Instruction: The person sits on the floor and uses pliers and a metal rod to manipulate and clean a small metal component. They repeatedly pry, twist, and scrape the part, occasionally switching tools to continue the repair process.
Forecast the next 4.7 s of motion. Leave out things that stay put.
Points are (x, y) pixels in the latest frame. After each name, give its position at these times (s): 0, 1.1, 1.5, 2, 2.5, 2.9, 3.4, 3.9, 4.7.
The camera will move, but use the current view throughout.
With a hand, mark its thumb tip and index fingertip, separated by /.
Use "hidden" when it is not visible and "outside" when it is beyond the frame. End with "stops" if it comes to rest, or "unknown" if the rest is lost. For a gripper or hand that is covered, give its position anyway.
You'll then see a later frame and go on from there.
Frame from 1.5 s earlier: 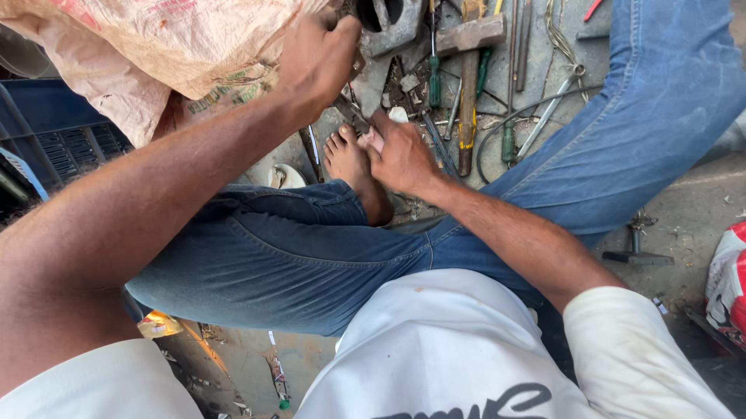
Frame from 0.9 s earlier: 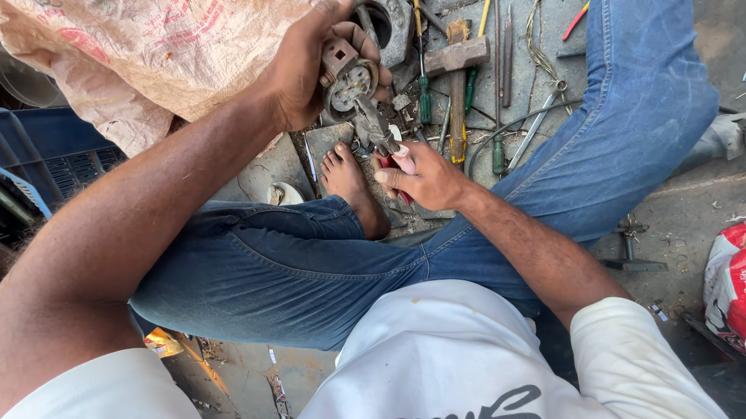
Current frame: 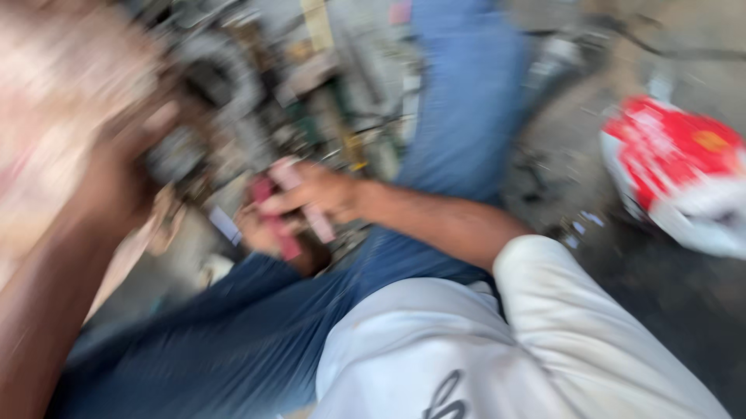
pliers with red and pink handles: (274, 186) (291, 169) (292, 140) (230, 206) (217, 205) (216, 207) (211, 209) (217, 207) (238, 206)
left hand: (161, 120)/(183, 115) (167, 130)/(179, 135) (140, 114)/(176, 107) (126, 102)/(183, 116) (170, 116)/(209, 135) (184, 119)/(203, 156) (195, 120)/(199, 169) (200, 123)/(201, 174) (205, 128)/(203, 174)
right hand: (271, 207)/(265, 206) (266, 198)/(263, 193) (278, 182)/(273, 167) (273, 220)/(257, 212) (283, 215)/(256, 199) (285, 213)/(259, 197) (280, 207)/(261, 195) (278, 204)/(265, 199) (273, 202)/(278, 201)

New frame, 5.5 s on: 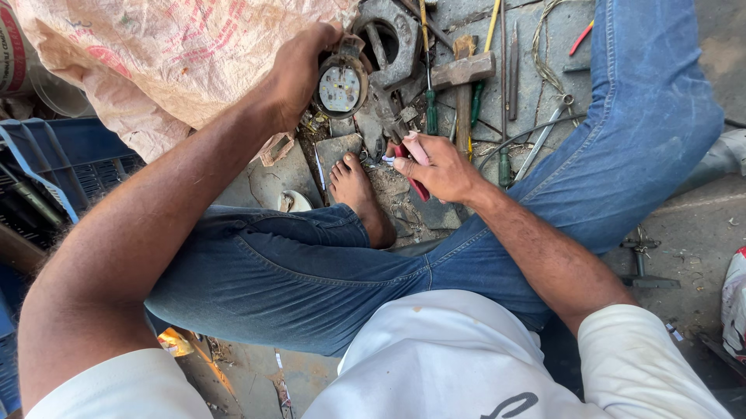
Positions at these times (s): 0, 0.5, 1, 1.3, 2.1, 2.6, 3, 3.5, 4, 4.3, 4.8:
round metal component with rusty bracket: (340, 84) (343, 82) (354, 72) (340, 69) (323, 56) (320, 32) (292, 5) outside outside outside outside
pliers with red and pink handles: (403, 142) (414, 119) (517, 69) (534, 79) (532, 88) stops
long screwdriver with yellow shaft and green handle: (490, 37) (490, 37) (490, 37) (490, 37) (528, 48) (533, 39) (454, 27) (409, 102) (409, 96) (405, 95) (427, 100)
left hand: (330, 32)/(355, 51) (344, 23)/(366, 56) (367, 26)/(383, 52) (344, 7)/(370, 42) outside/(352, 20) (341, 67)/(346, 15) (337, 41)/(327, 4) (298, 10)/outside outside outside (284, 1)/outside
right hand: (394, 164)/(394, 153) (407, 146)/(408, 138) (495, 92)/(519, 89) (499, 100)/(518, 83) (521, 81)/(529, 80) (513, 75)/(529, 75) (495, 142)/(505, 101) (478, 187)/(482, 156) (482, 192)/(488, 157) (479, 196)/(485, 161) (504, 195)/(510, 159)

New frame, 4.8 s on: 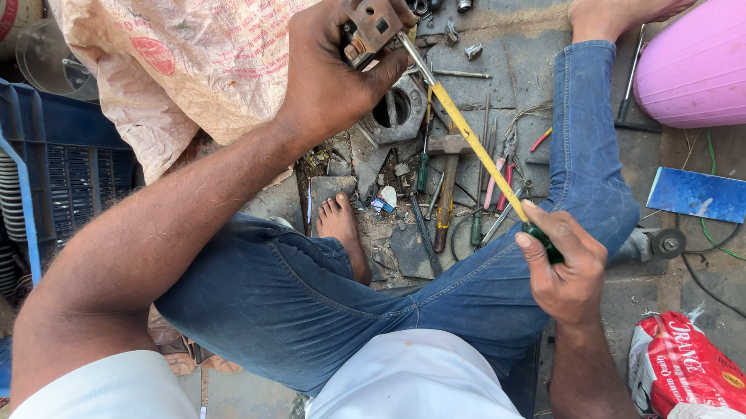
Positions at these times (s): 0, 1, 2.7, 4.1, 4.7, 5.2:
round metal component with rusty bracket: (373, 30) (358, 34) (362, 52) (392, 56) (408, 92) (410, 91)
pliers with red and pink handles: (506, 161) (506, 161) (506, 161) (476, 169) (430, 199) (431, 200)
long screwdriver with yellow shaft and green handle: (479, 149) (488, 145) (522, 89) (538, 122) stops
left hand: (407, 50)/(398, 30) (401, 54)/(387, 23) (364, 23)/(356, 37) (395, 58)/(427, 40) (397, 75)/(437, 84) (400, 77)/(440, 86)
right hand: (518, 234)/(529, 206) (537, 237)/(548, 204) (515, 146)/(521, 142) (470, 183)/(453, 154) (433, 241)/(400, 198) (429, 242)/(394, 204)

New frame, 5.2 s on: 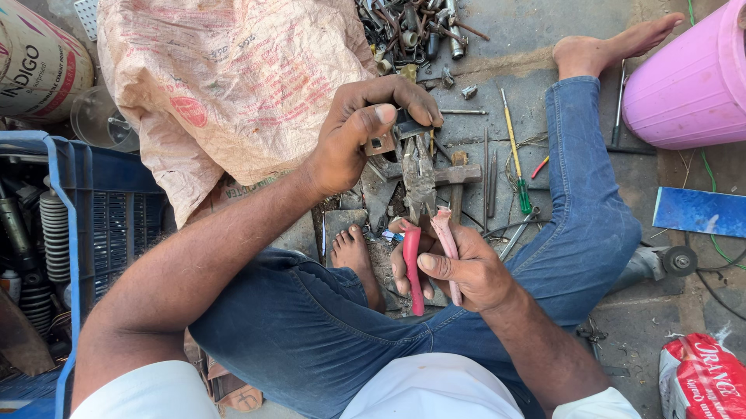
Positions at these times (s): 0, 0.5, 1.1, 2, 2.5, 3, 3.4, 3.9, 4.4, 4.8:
round metal component with rusty bracket: (397, 128) (398, 152) (394, 134) (424, 133) (424, 142) (424, 142) (423, 139) (422, 138) (425, 144) (425, 145)
pliers with red and pink handles: (425, 221) (423, 240) (421, 238) (436, 223) (419, 242) (421, 241) (427, 239) (434, 242) (442, 246) (447, 246)
left hand: (387, 117)/(423, 124) (400, 154)/(421, 148) (376, 121)/(414, 121) (395, 131)/(450, 111) (413, 133)/(441, 124) (420, 136)/(445, 125) (426, 139)/(442, 125) (438, 166)/(451, 123) (440, 194)/(455, 130) (441, 194)/(453, 129)
right hand: (426, 259)/(394, 229) (427, 286)/(407, 283) (407, 272)/(393, 276) (423, 253)/(406, 249) (416, 276)/(395, 269) (411, 272)/(394, 268) (423, 272)/(400, 266) (431, 288)/(397, 259) (443, 292)/(406, 262) (444, 300)/(411, 253)

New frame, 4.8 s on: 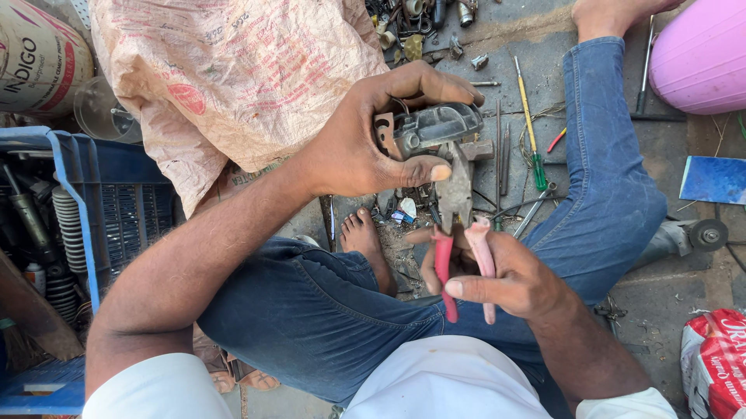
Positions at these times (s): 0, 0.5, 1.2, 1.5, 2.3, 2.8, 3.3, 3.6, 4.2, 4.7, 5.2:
round metal component with rusty bracket: (429, 128) (428, 129) (431, 135) (431, 134) (429, 135) (432, 137) (429, 138) (430, 138) (432, 138) (425, 159) (415, 147)
pliers with red and pink handles: (458, 232) (454, 235) (457, 235) (455, 234) (456, 234) (457, 236) (457, 237) (460, 237) (452, 236) (450, 245) (455, 235)
left hand: (448, 180)/(459, 108) (443, 187)/(457, 105) (449, 192)/(461, 109) (451, 191)/(462, 109) (440, 197)/(461, 110) (440, 195)/(463, 119) (439, 200)/(461, 120) (440, 197)/(461, 119) (417, 135)/(441, 114) (411, 148)/(446, 139) (417, 156)/(421, 133)
right hand: (455, 289)/(421, 240) (462, 292)/(419, 240) (462, 288)/(420, 239) (456, 288)/(420, 237) (455, 292)/(421, 257) (454, 288)/(418, 240) (456, 289)/(417, 240) (456, 286)/(420, 242) (446, 270)/(427, 268) (443, 281)/(429, 277) (445, 263)/(435, 266)

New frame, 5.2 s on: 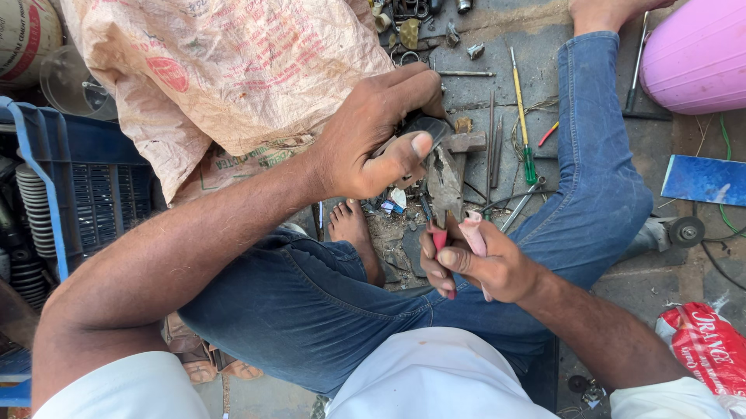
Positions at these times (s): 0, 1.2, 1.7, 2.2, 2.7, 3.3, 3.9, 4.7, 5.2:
round metal component with rusty bracket: (420, 134) (418, 109) (400, 109) (387, 132) (389, 131) (385, 141) (389, 114) (371, 119) (397, 118)
pliers with red and pink handles: (453, 226) (450, 185) (441, 171) (447, 172) (449, 183) (445, 181) (444, 177) (425, 135) (422, 180)
left hand: (424, 143)/(425, 120) (415, 87)/(411, 115) (396, 83)/(383, 127) (404, 77)/(405, 135) (416, 88)/(410, 129) (421, 87)/(413, 129) (423, 95)/(397, 143) (376, 63)/(375, 118) (416, 124)/(411, 111)
right hand: (443, 255)/(431, 257) (443, 213)/(441, 220) (437, 201)/(446, 210) (453, 189)/(455, 177) (450, 214)/(437, 210) (444, 210)/(437, 215) (435, 204)/(439, 210) (441, 152)/(444, 132) (420, 204)/(429, 210)

